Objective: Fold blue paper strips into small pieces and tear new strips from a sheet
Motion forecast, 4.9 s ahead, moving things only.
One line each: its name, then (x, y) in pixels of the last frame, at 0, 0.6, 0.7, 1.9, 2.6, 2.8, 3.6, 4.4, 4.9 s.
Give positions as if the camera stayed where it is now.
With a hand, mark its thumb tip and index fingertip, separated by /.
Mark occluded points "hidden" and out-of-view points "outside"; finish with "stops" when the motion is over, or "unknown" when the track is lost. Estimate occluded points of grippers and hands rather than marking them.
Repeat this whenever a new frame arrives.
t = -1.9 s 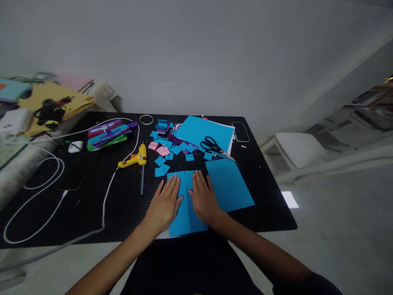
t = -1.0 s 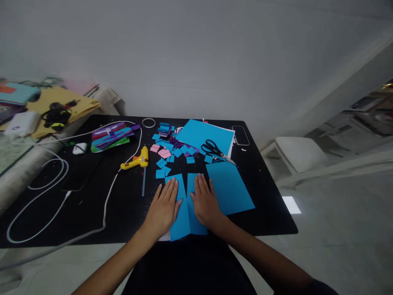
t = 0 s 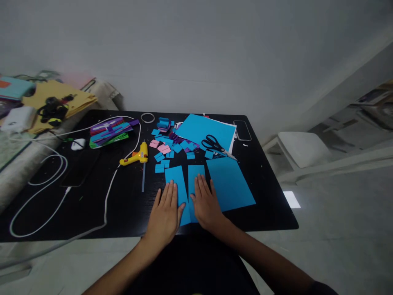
blue paper strip: (178, 195) (178, 195) (178, 196) (178, 195) (178, 196) (180, 196) (182, 195) (181, 196) (187, 195)
left hand: (184, 204)/(179, 184) (183, 204)/(178, 184) (183, 204)/(178, 184) (183, 204)/(178, 184) (183, 204)/(179, 184) (184, 204)/(181, 183) (186, 204)/(183, 183) (187, 204)/(186, 183) (191, 203)/(189, 184)

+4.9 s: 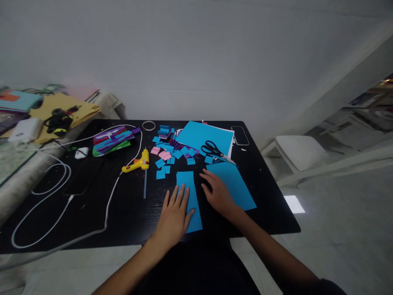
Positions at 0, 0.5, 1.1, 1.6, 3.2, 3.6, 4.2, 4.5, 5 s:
blue paper strip: (189, 201) (199, 217) stops
blue paper sheet: (231, 187) (229, 188) (228, 179) (199, 199) (184, 206) (180, 201) (181, 209) stops
left hand: (193, 208)/(190, 189) (194, 208)/(190, 188) (194, 208)/(190, 188) (188, 199)/(188, 192) unknown
right hand: (204, 183)/(199, 172) (210, 186)/(220, 170) (231, 168)/(228, 163) unknown

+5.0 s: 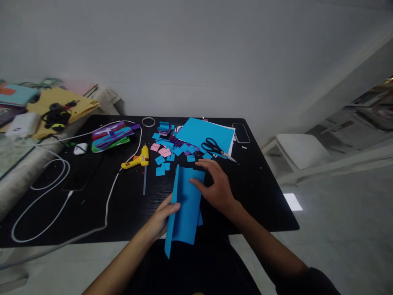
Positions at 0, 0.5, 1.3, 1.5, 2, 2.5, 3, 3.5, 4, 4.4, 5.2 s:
blue paper sheet: (182, 207) (181, 208) (184, 205) (185, 204) (180, 214) (171, 214) (173, 215) (172, 218) (170, 221) (171, 219) (173, 218)
left hand: (180, 203)/(186, 190) (177, 208)/(186, 192) (196, 211)/(187, 186) (195, 210)/(185, 188) (186, 190)/(185, 184) (181, 181)/(182, 181) (184, 185)/(182, 183) (184, 185)/(181, 186) (186, 188)/(184, 188) (187, 189)/(184, 189) (189, 188)/(186, 187)
right hand: (193, 178)/(193, 163) (203, 165)/(202, 161) (194, 178)/(196, 176) (200, 173)/(196, 177) (188, 185)/(190, 181) (186, 185)/(187, 177) (186, 186)/(185, 177) (188, 188)/(186, 179) (190, 189)/(189, 183) stops

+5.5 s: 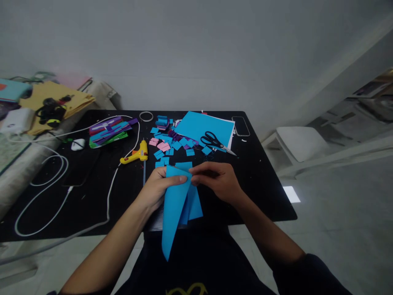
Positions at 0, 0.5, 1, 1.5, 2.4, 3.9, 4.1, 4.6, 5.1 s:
blue paper sheet: (174, 209) (176, 204) (180, 209) (181, 205) (188, 187) (201, 198) (202, 199) (202, 196) (203, 194)
left hand: (188, 178)/(186, 177) (188, 173)/(185, 176) (172, 164)/(172, 168) (172, 167)/(173, 173) (186, 177)/(181, 186) (181, 186)/(183, 172) (181, 186)/(182, 173) (179, 185)/(182, 175) (179, 186)/(182, 177)
right hand: (192, 179)/(190, 172) (187, 177)/(190, 177) (190, 171)/(193, 173) (190, 168)/(192, 170) (205, 154)/(206, 157) (186, 174)/(187, 176) (184, 179)/(185, 173) (182, 181)/(185, 173) (181, 183)/(184, 173)

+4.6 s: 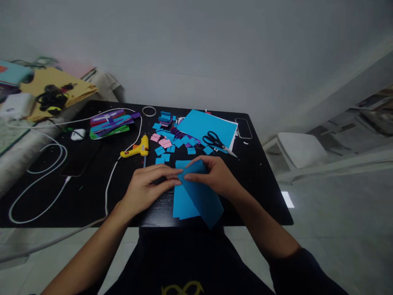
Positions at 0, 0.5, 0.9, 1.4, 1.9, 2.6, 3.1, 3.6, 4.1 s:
blue paper sheet: (203, 195) (204, 193) (204, 194) (203, 194) (199, 195) (184, 191) (186, 187) stops
left hand: (180, 183)/(184, 173) (180, 184)/(184, 174) (181, 183)/(185, 172) (179, 174)/(178, 182) (172, 178)/(171, 185) (164, 175)/(161, 180) (165, 177)/(163, 180) (183, 194)/(191, 181) (189, 193)/(191, 179)
right hand: (184, 179)/(186, 171) (183, 180)/(186, 171) (185, 179)/(188, 170) (193, 166)/(193, 168) (192, 171)/(192, 173) (200, 185)/(199, 186) (206, 177)/(205, 177) (193, 191)/(187, 182) (194, 192)/(187, 181)

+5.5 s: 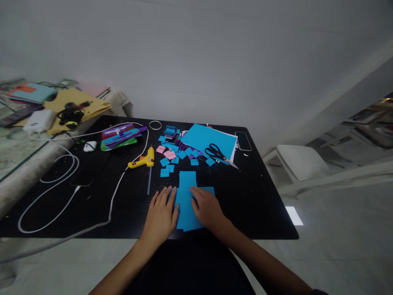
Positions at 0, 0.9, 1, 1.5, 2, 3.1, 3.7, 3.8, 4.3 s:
left hand: (177, 204)/(177, 188) (177, 205)/(177, 189) (177, 205)/(177, 189) (178, 204)/(177, 188) (178, 204)/(177, 188) (177, 205)/(177, 188) (192, 192)/(189, 194) (194, 189)/(190, 193) (183, 187)/(178, 194)
right hand: (193, 198)/(187, 189) (184, 186)/(186, 191) (189, 186)/(191, 191) (209, 186)/(212, 193) (214, 184)/(217, 193) (217, 185)/(218, 190) (199, 194)/(198, 196) stops

